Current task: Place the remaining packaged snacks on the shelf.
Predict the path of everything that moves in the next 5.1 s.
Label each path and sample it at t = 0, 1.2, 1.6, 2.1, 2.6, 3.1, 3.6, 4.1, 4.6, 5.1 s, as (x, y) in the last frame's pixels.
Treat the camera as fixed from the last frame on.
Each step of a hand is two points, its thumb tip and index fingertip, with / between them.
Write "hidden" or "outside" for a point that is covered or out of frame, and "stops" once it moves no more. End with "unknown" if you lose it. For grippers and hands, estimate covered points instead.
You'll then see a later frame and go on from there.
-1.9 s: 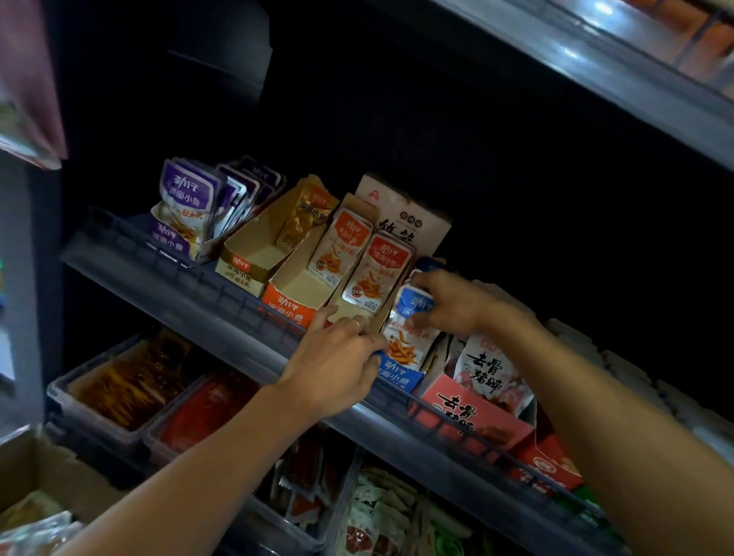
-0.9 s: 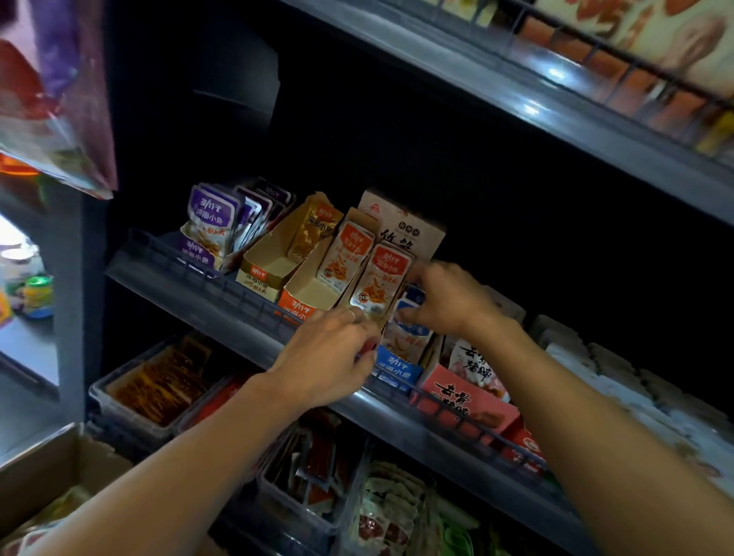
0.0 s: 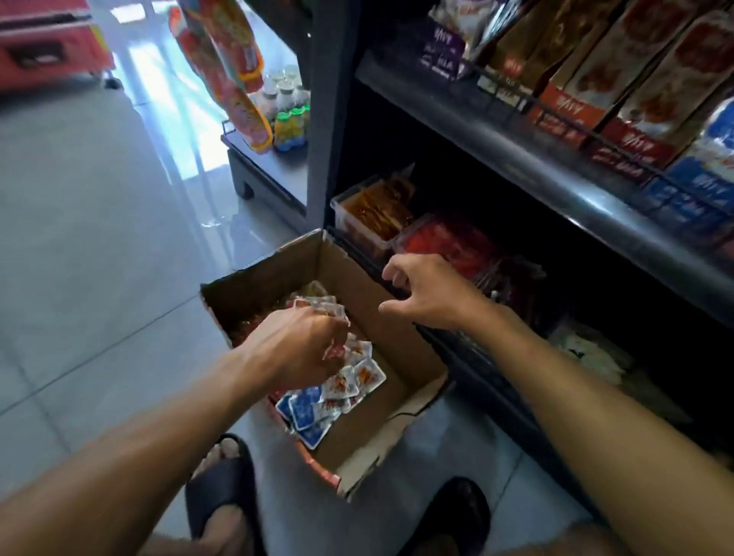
blue and white snack packets: (321, 401) (318, 396) (321, 396) (376, 369) (383, 363) (388, 349) (441, 310) (563, 291) outside outside
blue and white snack packets: (312, 426) (312, 426) (312, 426) (312, 426) (326, 398) (338, 366) (388, 344) (453, 326) (596, 297) (642, 226)
left hand: (347, 352)/(352, 336) (292, 399)/(276, 405) (291, 400)/(273, 406) (325, 395)/(317, 360) (322, 403)/(312, 374) (341, 346)/(332, 312) (430, 313)/(420, 304) (512, 292)/(496, 285) (662, 275)/(615, 271) (675, 211)/outside
right hand: (377, 307)/(383, 280) (327, 411)/(326, 382) (329, 413)/(332, 382) (360, 378)/(372, 364) (363, 372)/(370, 361) (373, 340)/(377, 337) (432, 276)/(416, 275) (540, 266)/(560, 242) (701, 254)/outside outside

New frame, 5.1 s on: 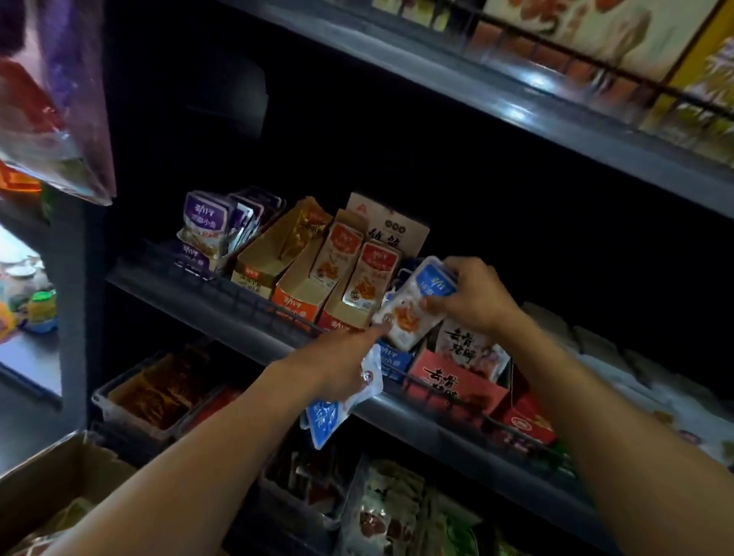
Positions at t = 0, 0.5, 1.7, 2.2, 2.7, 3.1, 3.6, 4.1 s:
blue and white snack packets: (414, 304) (393, 311) (407, 328) (407, 328) hidden hidden hidden hidden
blue and white snack packets: (342, 398) (340, 403) (367, 358) (433, 284) (400, 315) (399, 322) (396, 321) (388, 324)
left hand: (368, 376)/(395, 318) (360, 383)/(389, 327) (364, 330)/(356, 321) (365, 327)/(358, 322) (374, 352)/(381, 325) (375, 352)/(382, 325) (372, 356)/(382, 324) (337, 388)/(343, 361)
right hand: (417, 301)/(431, 283) (398, 316)/(394, 286) (386, 376)/(396, 361) (435, 287)/(451, 272) (397, 318)/(403, 286) (396, 322)/(414, 300) (395, 313)/(394, 268) (367, 329)/(373, 286)

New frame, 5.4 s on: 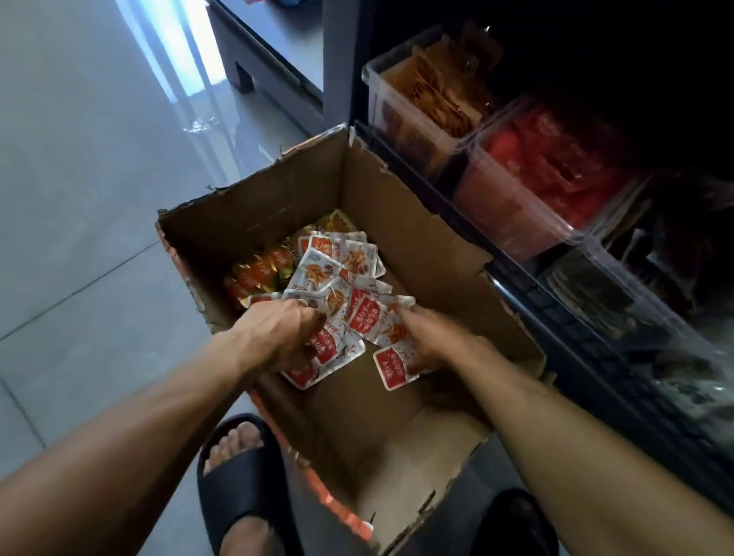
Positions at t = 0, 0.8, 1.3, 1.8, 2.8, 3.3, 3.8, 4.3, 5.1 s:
red and white snack packets: (384, 332) (402, 333) (396, 352) (433, 312) outside outside hidden hidden hidden
red and white snack packets: (327, 332) (341, 330) (334, 318) (334, 285) (673, 304) outside outside hidden hidden
left hand: (315, 347)/(323, 318) (343, 351)/(336, 302) (326, 329)/(327, 309) (334, 276)/(320, 262) outside outside outside unknown
right hand: (405, 365)/(397, 307) (406, 337)/(413, 331) (404, 355)/(408, 343) (427, 307)/(422, 298) outside outside unknown

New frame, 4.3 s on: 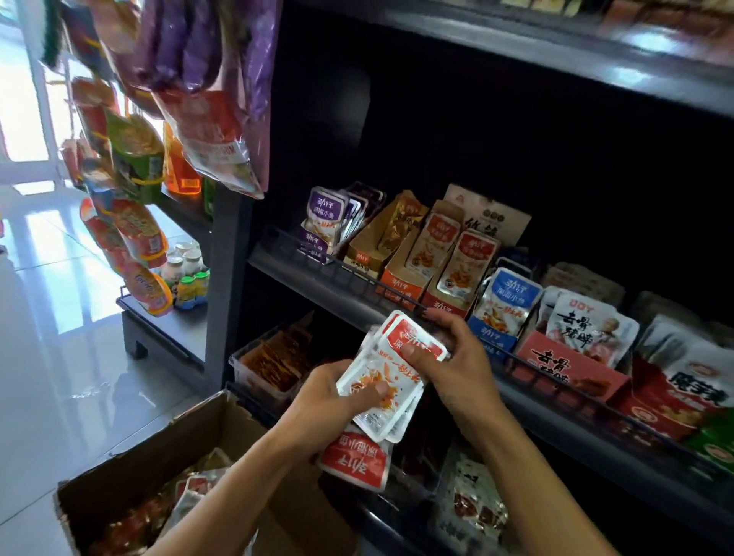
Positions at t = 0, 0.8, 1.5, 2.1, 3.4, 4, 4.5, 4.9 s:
red and white snack packets: (390, 376) (410, 294) (510, 229) (474, 237) (458, 263) (456, 262) (478, 236) (478, 236)
red and white snack packets: (358, 447) (374, 353) (399, 334) (413, 338) (405, 340) (407, 335) (434, 334) (449, 337)
left hand: (390, 387)/(385, 382) (384, 324)/(381, 326) (398, 323)/(406, 271) (417, 330)/(451, 305) (412, 334)/(446, 304) (417, 331)/(445, 291) (432, 322)/(438, 300) (439, 328)/(425, 286)
right hand: (402, 346)/(420, 313) (418, 325)/(425, 300) (508, 251)/(526, 229) (479, 251)/(480, 231) (463, 270)/(469, 227) (473, 263)/(476, 233) (463, 308)/(456, 265) (468, 327)/(463, 289)

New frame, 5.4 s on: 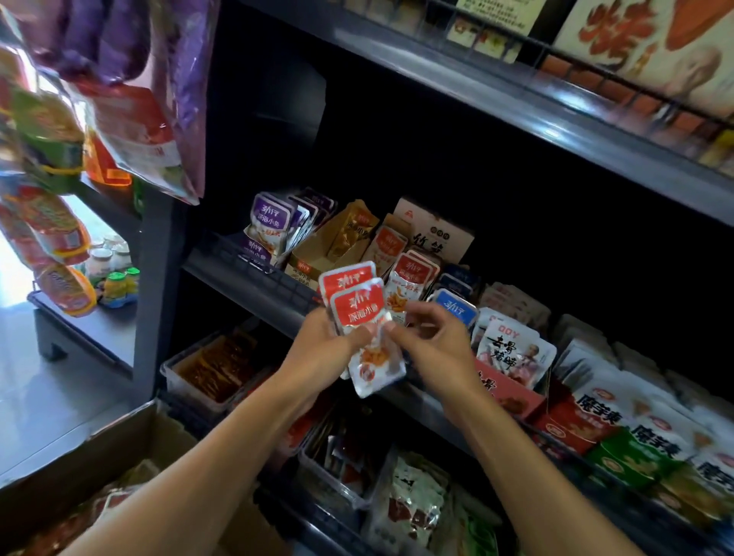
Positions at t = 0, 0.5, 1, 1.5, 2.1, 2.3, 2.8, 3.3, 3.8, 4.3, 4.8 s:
red and white snack packets: (362, 327) (383, 339) (431, 263) (396, 291) (393, 303) stops
left hand: (375, 326)/(377, 317) (378, 357)/(376, 329) (378, 310)/(376, 285) (376, 322)/(384, 313) (378, 325)/(384, 304) (376, 326)/(384, 302) (334, 361)/(339, 334) (177, 514)/(189, 492) outside outside outside
right hand: (384, 325)/(398, 303) (398, 311)/(398, 298) (436, 268)/(445, 255) (395, 294)/(398, 266) (416, 270)/(427, 252) (411, 269)/(421, 249) (356, 315)/(361, 289) (216, 449)/(223, 420) outside/(135, 533) outside outside

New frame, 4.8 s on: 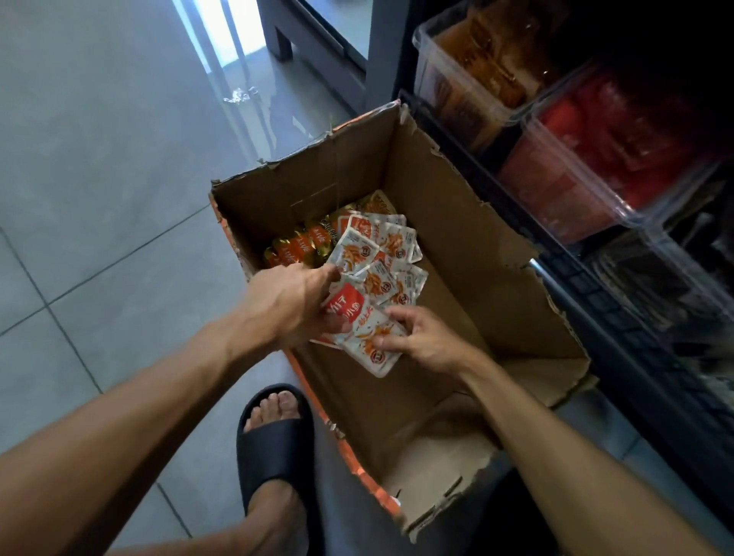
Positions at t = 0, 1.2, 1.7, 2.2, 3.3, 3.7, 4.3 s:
red and white snack packet: (362, 326) (298, 272) (425, 303) outside hidden hidden hidden
orange and white snack packet: hidden (371, 359) (376, 374) (376, 374) hidden hidden hidden
left hand: (353, 316)/(341, 275) (289, 255)/(295, 241) (411, 280)/(407, 282) (640, 256)/(646, 253) unknown
right hand: (376, 344)/(369, 332) (387, 362)/(379, 316) (422, 279)/(413, 256) outside unknown

